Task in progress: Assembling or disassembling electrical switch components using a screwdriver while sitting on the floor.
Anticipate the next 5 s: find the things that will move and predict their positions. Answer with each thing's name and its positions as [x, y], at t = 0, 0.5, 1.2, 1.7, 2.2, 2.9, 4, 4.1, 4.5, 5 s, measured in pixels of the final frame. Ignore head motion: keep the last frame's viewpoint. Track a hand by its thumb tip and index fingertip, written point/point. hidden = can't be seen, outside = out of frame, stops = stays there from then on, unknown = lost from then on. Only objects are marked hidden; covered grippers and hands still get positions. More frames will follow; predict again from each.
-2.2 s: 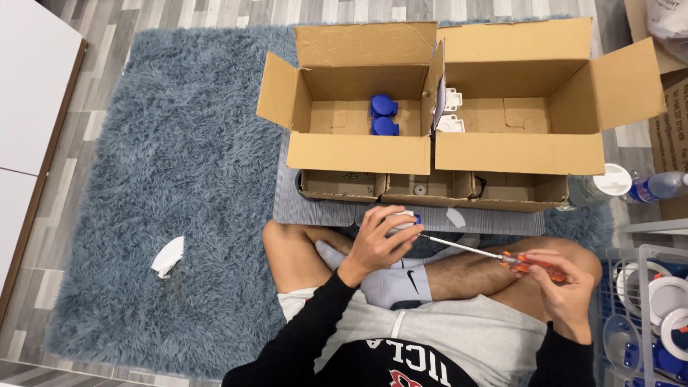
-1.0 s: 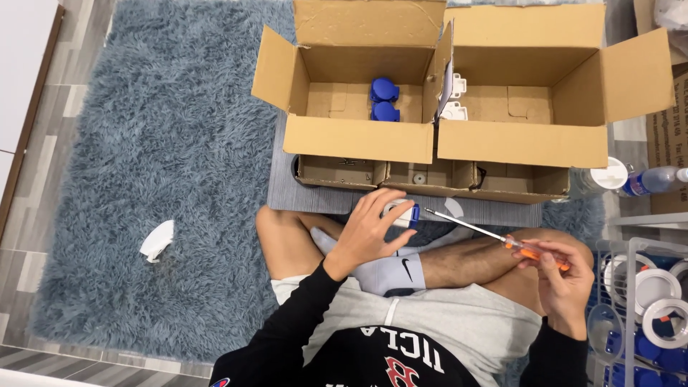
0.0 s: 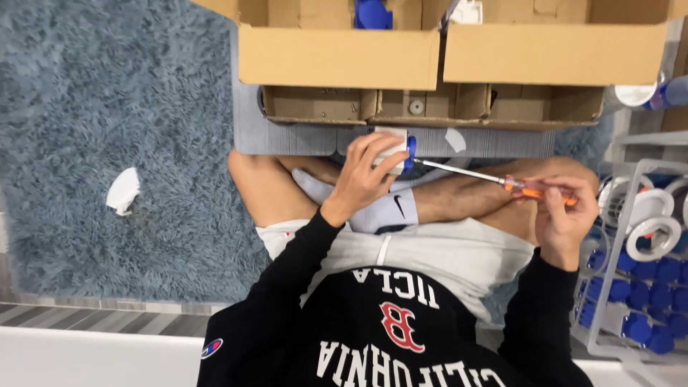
orange-handled screwdriver: [497, 181] [492, 182] [487, 180] [481, 177] stops
right hand: [551, 191]/[551, 185] [544, 189]/[545, 184] [541, 182]/[533, 180] [520, 185]/[515, 179] [519, 182]/[507, 179] [513, 187]/[513, 177] stops

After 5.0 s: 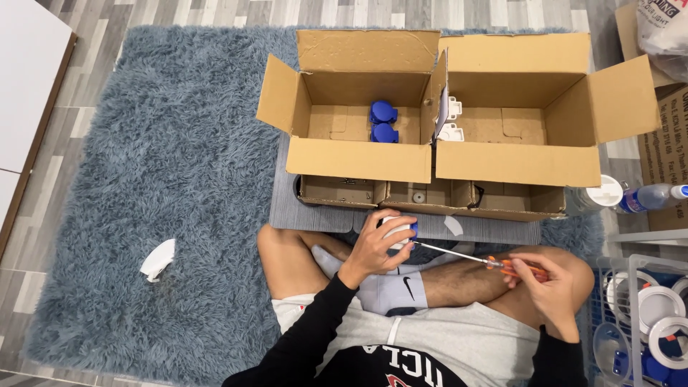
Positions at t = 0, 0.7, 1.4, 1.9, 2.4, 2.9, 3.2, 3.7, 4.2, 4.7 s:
orange-handled screwdriver: [482, 260] [482, 256] [480, 258] [480, 260] [487, 261] [493, 261] [497, 263] [502, 257] [500, 264] [502, 269]
left hand: [410, 243]/[414, 234] [410, 243]/[413, 234] [410, 243]/[414, 233] [407, 245]/[412, 234] [411, 244]/[413, 233] [404, 238]/[410, 233] [363, 199]/[370, 190] [416, 251]/[416, 225] [402, 257]/[417, 225] [404, 245]/[416, 225]
right hand: [513, 266]/[511, 256] [511, 274]/[514, 261] [516, 265]/[510, 256] [508, 272]/[507, 258] [518, 278]/[520, 265] [526, 278]/[529, 267] [531, 279]/[533, 269] [539, 284]/[539, 266] [550, 280]/[548, 272] [557, 277]/[560, 275]

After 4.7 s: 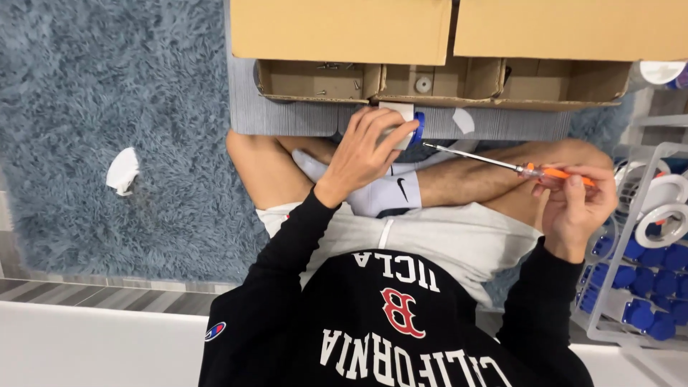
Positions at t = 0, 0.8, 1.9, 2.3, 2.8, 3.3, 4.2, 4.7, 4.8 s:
orange-handled screwdriver: [510, 167] [500, 166] [489, 165] [485, 165] [483, 163] [483, 163] [487, 157] stops
white socket with blue cap: [400, 126] [398, 135] stops
left hand: [397, 147]/[414, 122] [411, 152]/[416, 136] [404, 153]/[417, 140] stops
right hand: [574, 175]/[578, 172] [561, 170]/[561, 169] [527, 172]/[528, 161] [532, 161]/[521, 158] [530, 160]/[517, 157] [533, 160]/[518, 157] [516, 175]/[523, 160] stops

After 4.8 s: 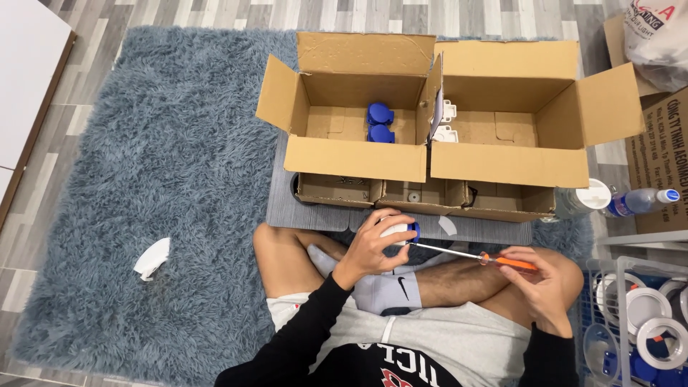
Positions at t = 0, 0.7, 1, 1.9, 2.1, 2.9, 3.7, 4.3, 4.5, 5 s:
orange-handled screwdriver: [474, 256] [473, 259] [473, 256] [472, 258] [475, 256] [478, 265] [474, 260] [483, 270] [488, 277] [490, 274]
right hand: [503, 272]/[504, 259] [507, 263]/[501, 256] [504, 270]/[507, 257] [504, 262]/[502, 253] [500, 270]/[506, 256] [507, 278]/[511, 265] [505, 258]/[499, 256] [515, 283]/[515, 275] [517, 292]/[521, 285] [519, 291]/[526, 283]

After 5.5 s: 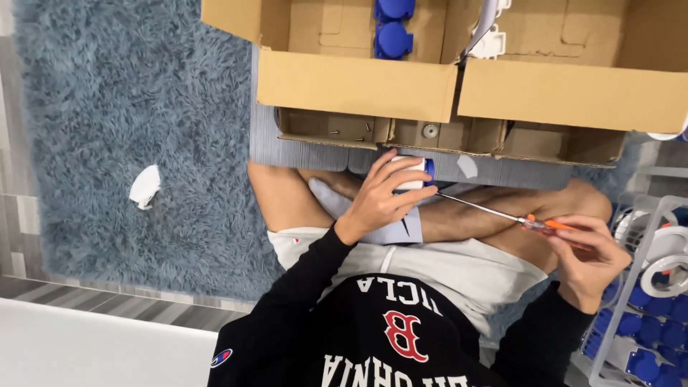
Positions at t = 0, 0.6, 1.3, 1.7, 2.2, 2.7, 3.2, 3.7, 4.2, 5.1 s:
orange-handled screwdriver: [515, 218] [518, 226] [526, 216] [518, 218] [509, 217] [502, 211] [496, 201] stops
left hand: [420, 192]/[434, 190] [379, 167]/[389, 162] [413, 196]/[414, 166] [404, 188]/[418, 176] [415, 191]/[429, 175] stops
right hand: [545, 242]/[562, 234] [552, 250]/[572, 243] [580, 235]/[594, 230] [572, 234]/[581, 228] [560, 230]/[569, 224] [552, 216]/[548, 214] [539, 216]/[535, 198] [535, 219]/[546, 204] [533, 215]/[540, 202] [537, 201]/[532, 195]

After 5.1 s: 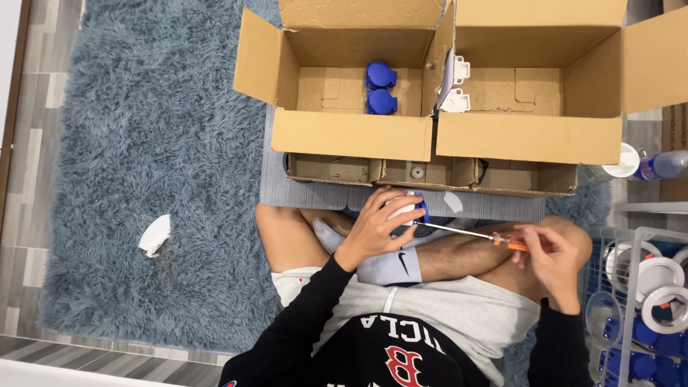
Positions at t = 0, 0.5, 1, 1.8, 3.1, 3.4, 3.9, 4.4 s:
orange-handled screwdriver: [486, 236] [485, 234] [487, 233] [498, 237] [444, 251] [444, 247] [448, 233] hidden
right hand: [523, 234]/[517, 230] [524, 242]/[520, 230] [518, 248]/[522, 232] [533, 252]/[539, 243] [442, 255]/[437, 246] [446, 253]/[442, 247] [449, 239]/[451, 231] [431, 251]/[431, 236]

